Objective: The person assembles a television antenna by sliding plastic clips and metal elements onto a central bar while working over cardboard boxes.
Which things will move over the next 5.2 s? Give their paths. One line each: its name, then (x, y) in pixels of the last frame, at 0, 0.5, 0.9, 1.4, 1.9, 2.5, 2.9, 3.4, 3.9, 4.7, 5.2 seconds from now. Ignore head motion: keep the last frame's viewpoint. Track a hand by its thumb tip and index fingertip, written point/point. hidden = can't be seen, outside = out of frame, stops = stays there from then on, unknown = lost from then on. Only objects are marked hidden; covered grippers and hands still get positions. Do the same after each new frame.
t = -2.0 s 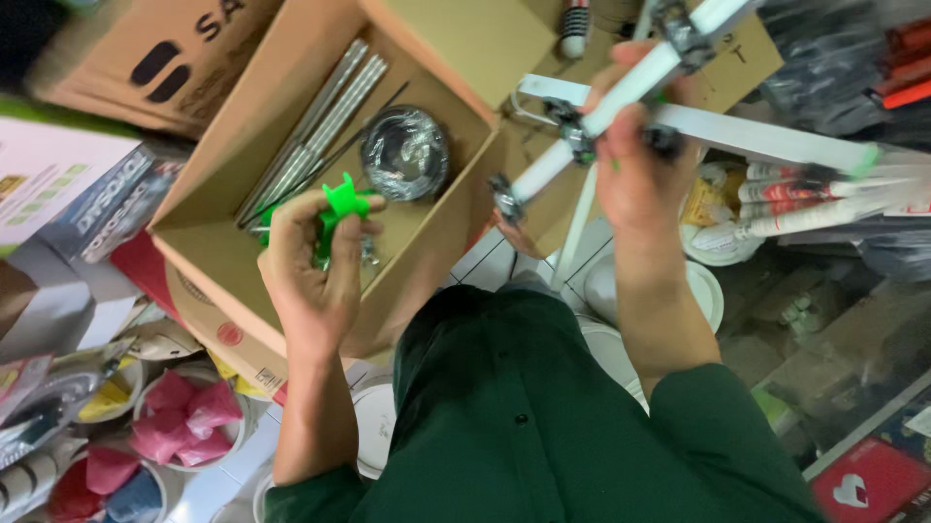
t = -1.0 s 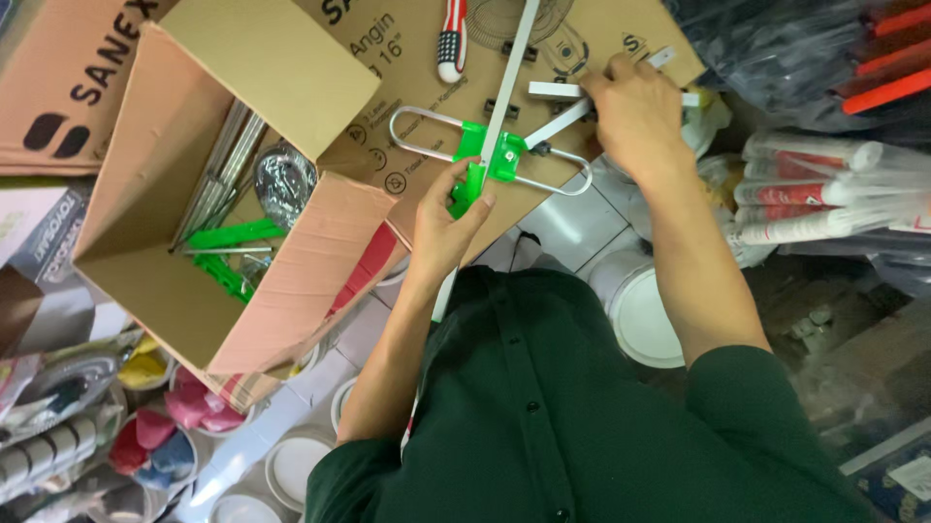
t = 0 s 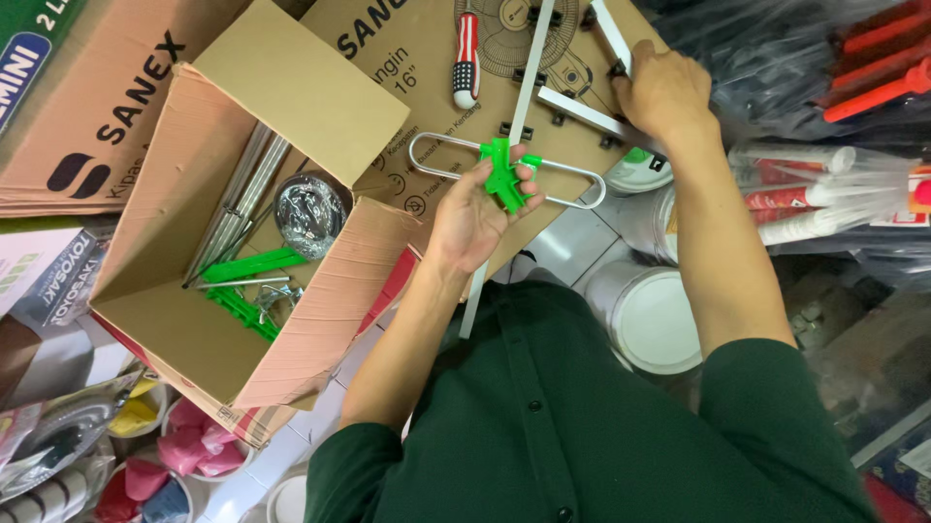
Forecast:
long antenna bar with green box and metal loop: (511, 163) (511, 163) (511, 163) (511, 163) (498, 166) (496, 162) (491, 166) (491, 166) (493, 170) (489, 174) (496, 186)
short aluminium bar with black clips: (617, 41) (594, 73) (582, 84) stops
short aluminium bar with black clips and green tip: (599, 121) (591, 133) (591, 133) (587, 131) (575, 119) (582, 129) stops
green Y-shaped plastic clip: (503, 177) (513, 170) (514, 172) (485, 180) (485, 191) (485, 198) (486, 212) (500, 196) (569, 186) (569, 194) (547, 246)
green Y-shaped plastic clip: hidden hidden (655, 73) (628, 110) (603, 143) (621, 109) (540, 130) (557, 143) stops
left hand: (486, 163)/(522, 150) (490, 154)/(528, 147) (497, 162)/(530, 149) (503, 196)/(479, 168) (495, 211)/(481, 179) (498, 210)/(480, 184) (468, 204)/(502, 183) (509, 218)/(509, 194) (492, 245)/(469, 219) (481, 248)/(473, 231) (493, 267)/(495, 239)
right hand: (618, 77)/(645, 61) (599, 93)/(613, 75) (643, 67)/(649, 34) (592, 156)/(607, 122) (581, 145)/(591, 114) (611, 112)/(615, 77) (538, 138)/(528, 109) (511, 227)/(497, 192) (561, 193)/(566, 163) (563, 204)/(567, 172) (539, 253)/(547, 225)

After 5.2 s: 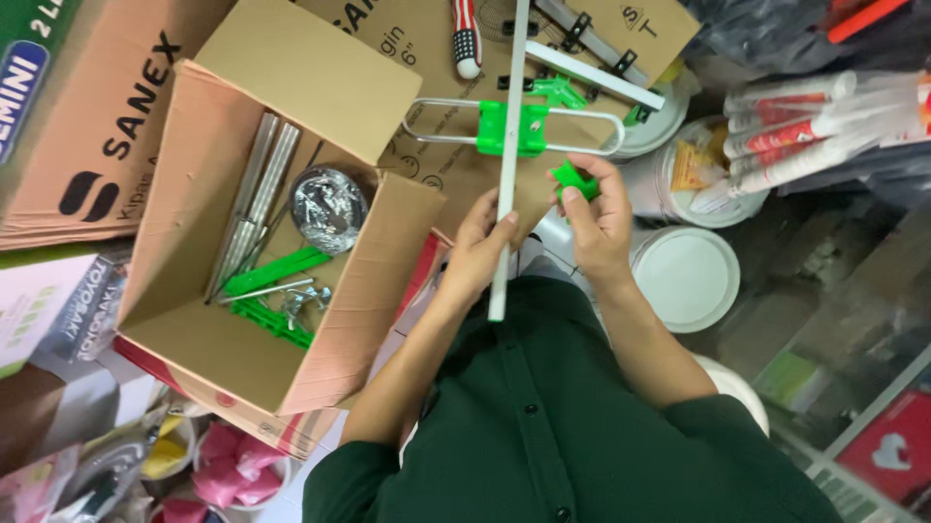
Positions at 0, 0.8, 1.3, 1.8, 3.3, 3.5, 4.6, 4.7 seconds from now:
long antenna bar with green box and metal loop: (512, 128) (528, 142) (539, 138) (536, 137) (532, 139) stops
green Y-shaped plastic clip: (575, 183) (570, 251) (586, 233) (580, 229) (542, 223) stops
left hand: (516, 215)/(514, 188) (511, 258)/(526, 237) (517, 258)/(532, 235) (519, 257)/(538, 235) (517, 261)/(529, 233) (516, 260)/(529, 234) (520, 261)/(528, 248) (520, 263)/(528, 250)
right hand: (567, 191)/(573, 161) (572, 251)/(577, 230) (596, 244)/(594, 215) (605, 217)/(570, 199) (549, 193)/(540, 202) stops

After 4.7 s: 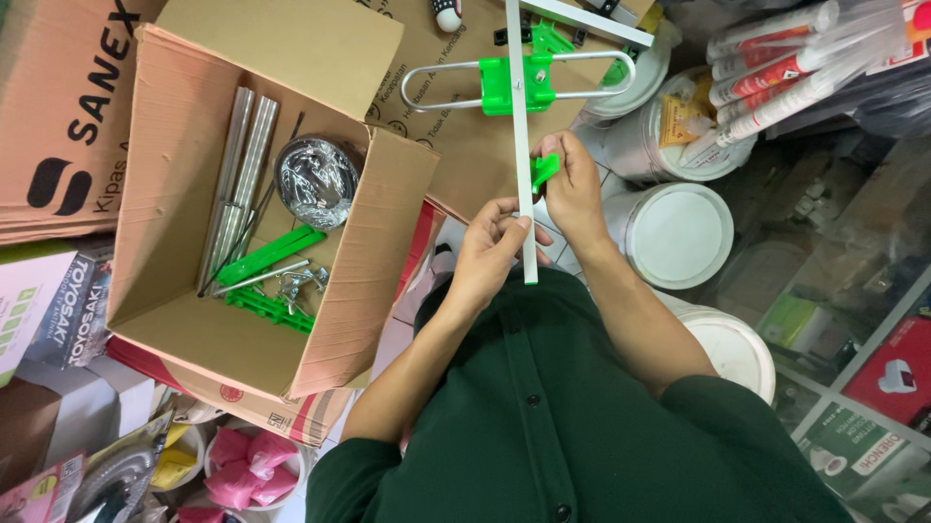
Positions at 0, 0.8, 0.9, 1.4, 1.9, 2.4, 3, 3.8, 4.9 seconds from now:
long antenna bar with green box and metal loop: (516, 84) (517, 83) (519, 81) (520, 82) (521, 85) (520, 81) (517, 79) (529, 84) (547, 82)
green Y-shaped plastic clip: (543, 170) (537, 169) (540, 168) (542, 171) (541, 172) (532, 174) (518, 174) (520, 183) (532, 181)
left hand: (524, 219)/(531, 206) (524, 217)/(529, 205) (525, 217)/(531, 205) (527, 220)/(543, 218) (533, 218)/(546, 222) (525, 215)/(547, 215) (513, 218)/(538, 215) (544, 207)/(515, 222) (552, 212)/(527, 227)
right hand: (550, 139)/(537, 158) (537, 188)/(535, 157) (536, 188)/(538, 169) (531, 205)/(539, 180) (538, 198)/(542, 168) (546, 185)/(544, 171) (535, 179)/(506, 163) (533, 180)/(509, 170) (546, 169)/(517, 162)

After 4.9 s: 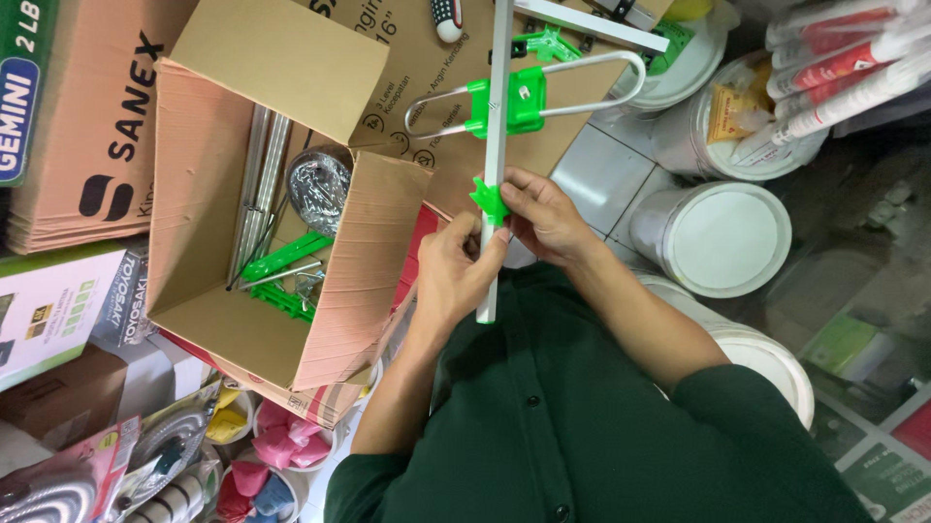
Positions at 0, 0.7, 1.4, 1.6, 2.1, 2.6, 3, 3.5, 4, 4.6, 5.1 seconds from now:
long antenna bar with green box and metal loop: (498, 105) (497, 101) (477, 89) (475, 80) (474, 69) (463, 67) (474, 78) (470, 87) (467, 92) (477, 98) (486, 93)
green Y-shaped plastic clip: (490, 200) (485, 199) (462, 188) (457, 180) (460, 171) (448, 167) (463, 172) (460, 178) (462, 182) (482, 186) (498, 183)
green Y-shaped plastic clip: (550, 45) (550, 45) (550, 45) (550, 45) (534, 69) (530, 88) (603, 126) (617, 142) (620, 143) (571, 165) (533, 147)
left hand: (504, 233)/(480, 247) (496, 230)/(492, 245) (461, 212)/(460, 238) (453, 204)/(454, 229) (451, 199)/(455, 225) (436, 198)/(446, 218) (466, 212)/(459, 218) (458, 218)/(449, 225) (462, 219)/(454, 226) (463, 219)/(477, 215) (485, 219)/(498, 211)
right hand: (507, 188)/(482, 179) (507, 181)/(484, 184) (625, 63)/(627, 20) (583, 61)/(580, 30) (536, 87)/(543, 78) (532, 107)/(534, 95) (604, 142)/(610, 122) (623, 155)/(626, 136) (624, 158)/(622, 143) (560, 168)/(559, 156) (481, 169)/(475, 141)

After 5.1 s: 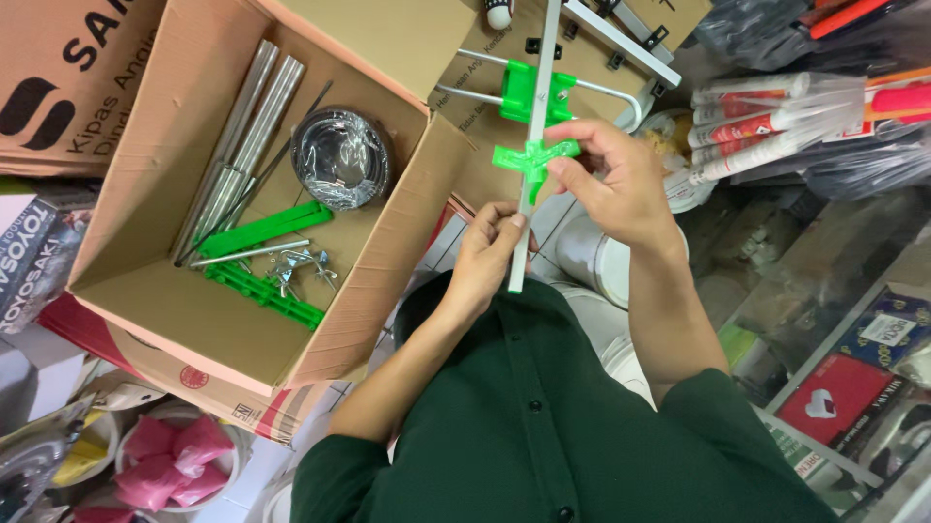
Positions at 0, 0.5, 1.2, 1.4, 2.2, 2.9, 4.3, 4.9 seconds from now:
green Y-shaped plastic clip: (535, 185) (547, 195) (551, 184) stops
green Y-shaped plastic clip: (534, 160) (510, 176) (527, 191) (523, 190) (530, 177) stops
left hand: (520, 218)/(527, 212) (535, 223)/(510, 194) (540, 222)/(528, 176) (534, 217)/(531, 176) (522, 199)/(533, 175) (525, 204)/(526, 171) stops
right hand: (554, 165)/(550, 137) (521, 171)/(521, 156) (551, 171)/(552, 146) (551, 206)/(561, 165) (537, 220)/(551, 163) (536, 222)/(553, 166) (537, 221)/(547, 169) (535, 224)/(544, 170)

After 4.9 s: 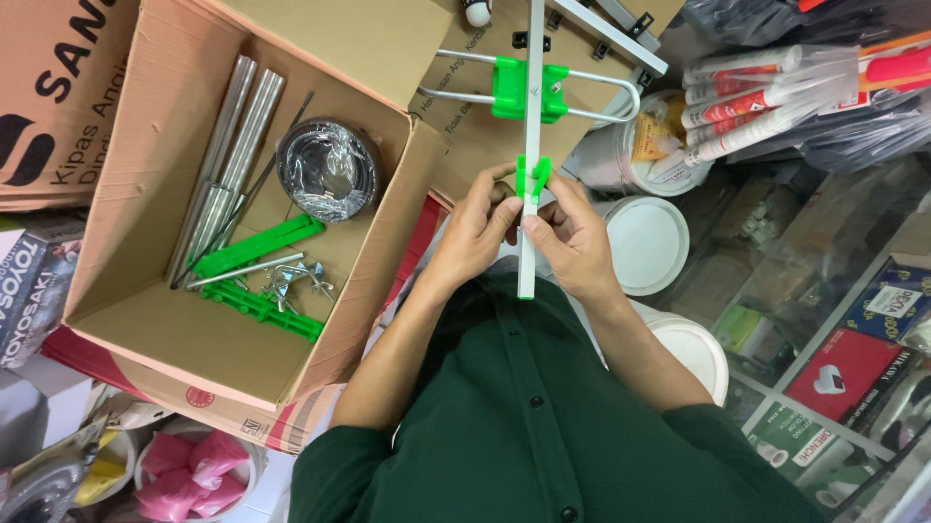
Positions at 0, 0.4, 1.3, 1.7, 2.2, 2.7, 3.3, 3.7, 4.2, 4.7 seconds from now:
long antenna bar with green box and metal loop: (534, 92) (537, 95) (538, 96) (544, 95) (543, 96) (543, 99) (541, 101) (544, 100) (564, 98) (563, 97)
green Y-shaped plastic clip: (541, 177) (540, 185) (529, 186) (537, 186) (532, 189) (529, 192) (524, 193) (530, 190) (558, 191) (559, 190)
green Y-shaped plastic clip: (521, 177) (522, 185) (509, 185) (518, 184) (514, 187) (514, 187) (511, 189) (520, 181) (543, 180) (546, 177)
left hand: (519, 201)/(520, 168) (523, 213)/(519, 167) (533, 233)/(513, 192) (540, 230)/(519, 206) (538, 225)/(514, 205) (538, 215)/(513, 219) (530, 217)/(509, 225) (523, 203)/(520, 171) (545, 198)/(550, 175) (549, 194)/(551, 173)
right hand: (527, 221)/(534, 166) (529, 222)/(539, 173) (541, 173)/(505, 167) (549, 176)/(511, 183) (541, 176)/(505, 190) (537, 183)/(503, 188) (532, 184)/(499, 190) (542, 177)/(515, 176) (549, 228)/(560, 173) (549, 229)/(560, 173)

